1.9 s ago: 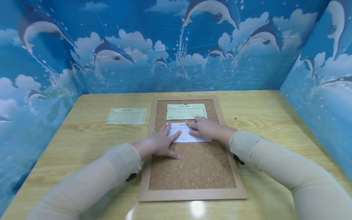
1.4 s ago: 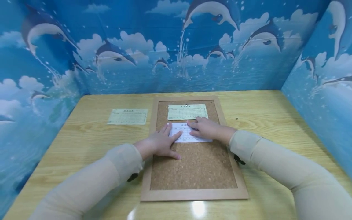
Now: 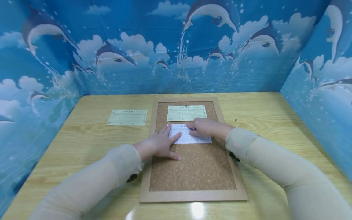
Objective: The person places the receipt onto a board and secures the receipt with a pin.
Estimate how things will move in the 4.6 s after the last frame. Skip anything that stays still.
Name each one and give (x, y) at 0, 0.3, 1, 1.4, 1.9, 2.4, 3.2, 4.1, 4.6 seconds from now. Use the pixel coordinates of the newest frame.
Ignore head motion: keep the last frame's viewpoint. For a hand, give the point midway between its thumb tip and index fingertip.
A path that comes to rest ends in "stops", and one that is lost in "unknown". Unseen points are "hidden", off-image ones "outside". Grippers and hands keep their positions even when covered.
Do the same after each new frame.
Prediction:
right hand: (186, 129) (186, 129) (188, 130) (188, 130) (188, 130) (189, 130) (191, 132) (185, 132) (179, 132)

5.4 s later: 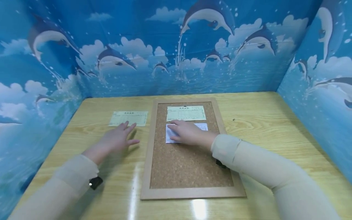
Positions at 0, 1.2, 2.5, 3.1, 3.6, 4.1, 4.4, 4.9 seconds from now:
left hand: (137, 132) (124, 123) (118, 116) (116, 117) (115, 117) (116, 121) (115, 122) (118, 125)
right hand: (168, 131) (152, 129) (148, 126) (145, 129) (145, 130) (145, 130) (143, 125) (143, 120)

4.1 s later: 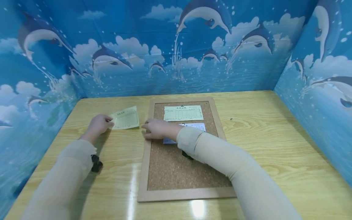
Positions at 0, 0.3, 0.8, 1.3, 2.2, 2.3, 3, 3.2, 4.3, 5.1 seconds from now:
pale green receipt: (123, 119) (123, 121) (125, 123) (129, 127) (137, 128) (138, 129) (144, 129) (146, 128) (160, 131) (168, 135)
right hand: (141, 131) (140, 126) (140, 121) (145, 124) (156, 125) (157, 125) (164, 125) (167, 124) (180, 126) (189, 131)

